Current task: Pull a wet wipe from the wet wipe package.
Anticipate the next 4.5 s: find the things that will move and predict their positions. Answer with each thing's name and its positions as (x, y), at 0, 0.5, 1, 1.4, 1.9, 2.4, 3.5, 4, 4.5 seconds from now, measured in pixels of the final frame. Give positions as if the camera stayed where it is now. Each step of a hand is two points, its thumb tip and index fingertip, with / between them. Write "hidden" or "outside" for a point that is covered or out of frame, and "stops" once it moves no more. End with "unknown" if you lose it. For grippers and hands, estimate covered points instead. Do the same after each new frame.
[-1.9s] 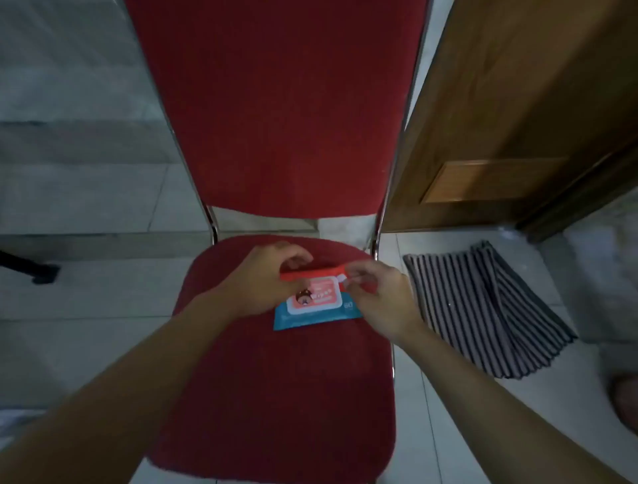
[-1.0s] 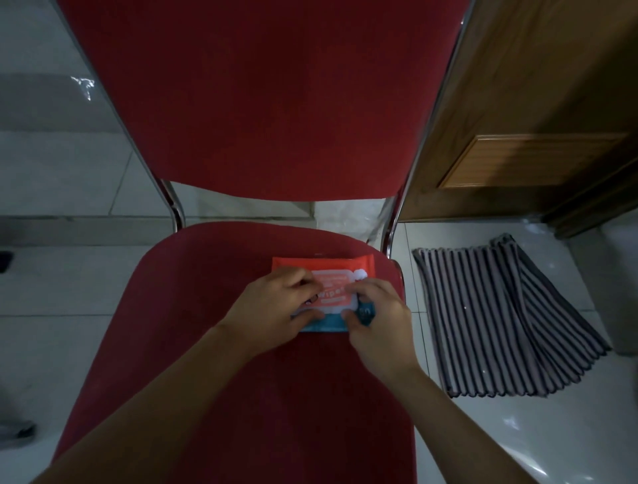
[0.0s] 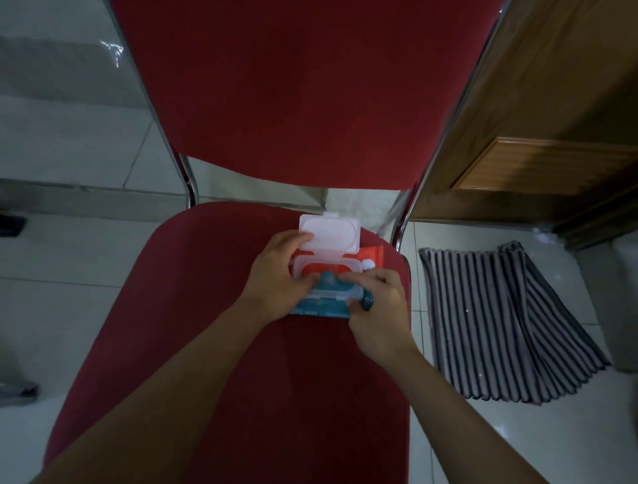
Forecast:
white wet wipe: hidden (322, 276) (318, 276) (323, 269) (327, 263) (345, 258) (376, 325) (373, 311) hidden
left hand: (321, 272)/(313, 233) (305, 269)/(306, 232) (304, 270)/(305, 233) (306, 268)/(306, 232) (305, 269)/(306, 232) (306, 269)/(307, 232) (339, 315)/(305, 228) (323, 281)/(320, 231) unknown
right hand: (354, 300)/(338, 273) (346, 292)/(331, 271) (327, 274)/(324, 272) (336, 255)/(329, 257) (338, 248)/(335, 246) (339, 248)/(348, 231) (373, 305)/(341, 297) (372, 290)/(357, 290) unknown

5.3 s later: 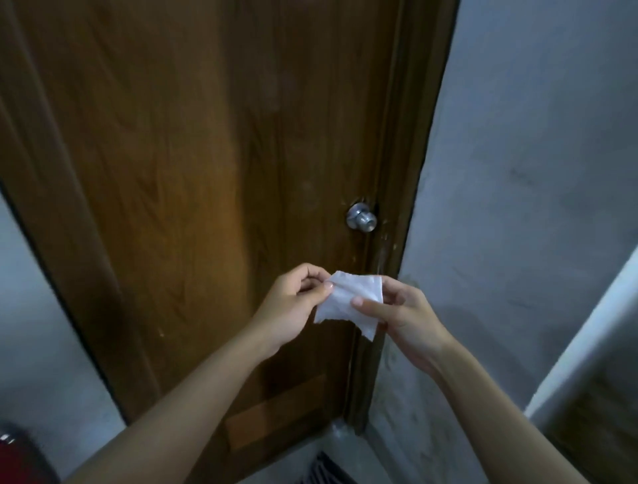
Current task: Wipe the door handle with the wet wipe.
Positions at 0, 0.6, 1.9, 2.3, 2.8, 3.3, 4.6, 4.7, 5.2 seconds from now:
white wet wipe: (350, 300) (380, 224) (377, 210) (374, 234) (376, 211) (377, 209) (378, 223) (372, 212) (365, 247)
left hand: (330, 281)/(339, 280) (370, 214)/(367, 210) (371, 222)/(363, 201) stops
right hand: (353, 301)/(348, 283) (385, 207)/(385, 212) (375, 229)/(373, 206) (376, 225)/(376, 208) (371, 221)/(371, 204) (370, 221)/(374, 206) (369, 220)/(375, 209) (368, 220)/(371, 208) (372, 234)/(377, 223)

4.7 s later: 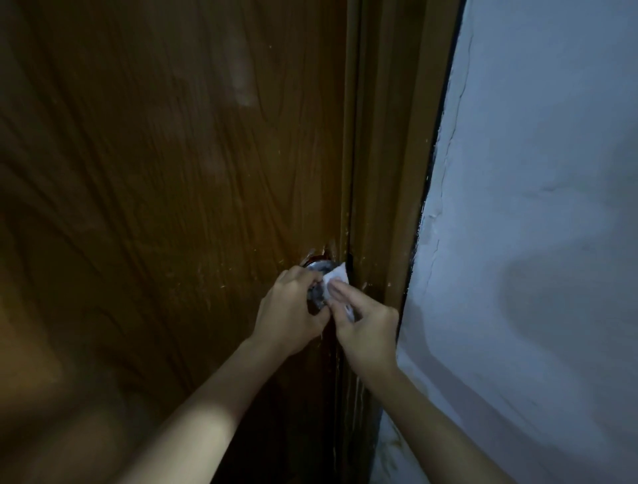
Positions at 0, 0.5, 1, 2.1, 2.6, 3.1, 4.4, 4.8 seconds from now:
white wet wipe: (337, 281) (331, 339) (328, 338) (346, 301) (345, 298) (342, 328) (324, 292) (334, 311)
left hand: (332, 299)/(326, 270) (336, 299)/(325, 267) (334, 299)/(324, 268) (333, 299)/(324, 267) (332, 300)/(322, 267) (342, 328)/(335, 306) (332, 311)/(321, 289) (335, 307)/(312, 290)
right hand: (330, 299)/(335, 273) (340, 315)/(350, 288) (334, 314)/(332, 301) (344, 297)/(360, 257) (340, 291)/(359, 249) (354, 312)/(361, 277) (333, 299)/(343, 264) (345, 307)/(342, 269)

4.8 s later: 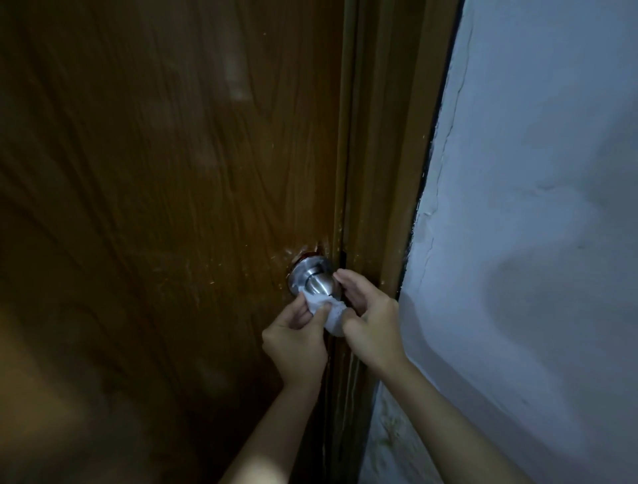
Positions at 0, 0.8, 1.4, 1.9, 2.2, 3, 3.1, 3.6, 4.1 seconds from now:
white wet wipe: (326, 309) (301, 290) (328, 304) (330, 316) (335, 261) (322, 254) (323, 257) (334, 264) (335, 272)
left hand: (328, 305)/(304, 289) (295, 302)/(289, 273) (315, 310)/(332, 284) (327, 309)/(323, 297) (331, 304)/(288, 243) (331, 300)/(295, 242) (332, 302)/(295, 243) (326, 304)/(298, 245) (326, 305)/(297, 246)
right hand: (338, 306)/(335, 267) (354, 296)/(333, 275) (359, 299)/(336, 279) (325, 307)/(320, 298) (340, 268)/(334, 253) (322, 261)/(318, 264) (327, 260)/(318, 264) (313, 273)/(320, 258) (302, 284)/(313, 273)

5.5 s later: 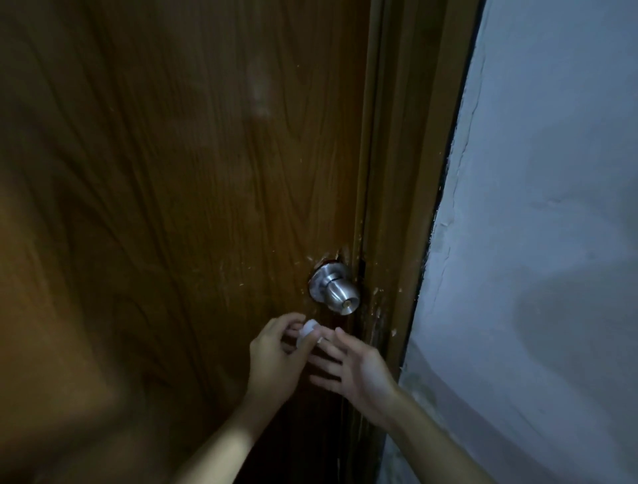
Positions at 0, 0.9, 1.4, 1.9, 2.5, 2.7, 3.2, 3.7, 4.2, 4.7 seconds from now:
white wet wipe: (309, 331) (315, 289) (321, 273) (339, 267) (313, 293) (316, 295) (320, 268) (331, 264) (310, 286) (322, 303)
left hand: (316, 332)/(307, 311) (317, 292)/(314, 291) (323, 281)/(318, 282) (334, 271)/(335, 270) (317, 299)/(315, 297) (317, 301)/(320, 299) (319, 282)/(321, 276) (325, 278)/(324, 275) (312, 304)/(311, 301) (344, 315)/(346, 304)
right hand: (336, 329)/(312, 325) (322, 300)/(328, 277) (323, 301)/(329, 276) (323, 301)/(338, 276) (325, 306)/(339, 279) (326, 306)/(339, 280) (327, 307)/(339, 281) (328, 307)/(339, 279) (328, 307)/(339, 278) (363, 308)/(351, 294)

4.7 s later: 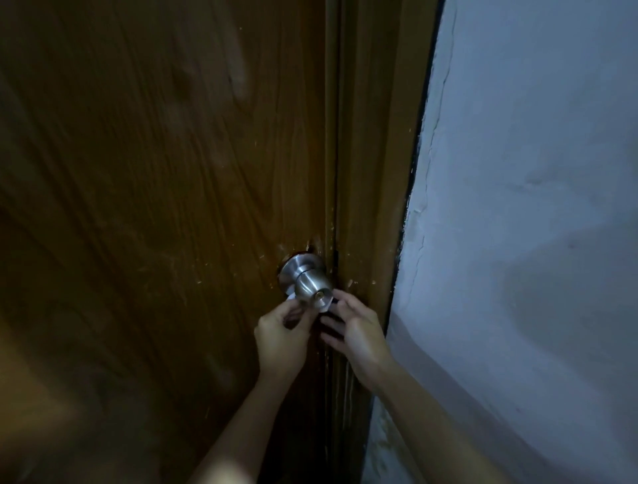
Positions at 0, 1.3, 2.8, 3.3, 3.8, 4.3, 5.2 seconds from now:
white wet wipe: (292, 298) (317, 287) (301, 282) (302, 284) (306, 288) (296, 283) (337, 322)
left hand: (316, 310)/(317, 298) (305, 274)/(316, 277) (289, 285)/(291, 271) (283, 287)/(286, 278) (270, 287)/(276, 274) (259, 291)/(266, 278) (282, 322)/(289, 303)
right hand: (336, 302)/(324, 287) (336, 256)/(330, 231) (298, 289)/(303, 274) (295, 301)/(295, 276) (316, 284)/(327, 268) (317, 280)/(305, 277) (347, 341)/(340, 321)

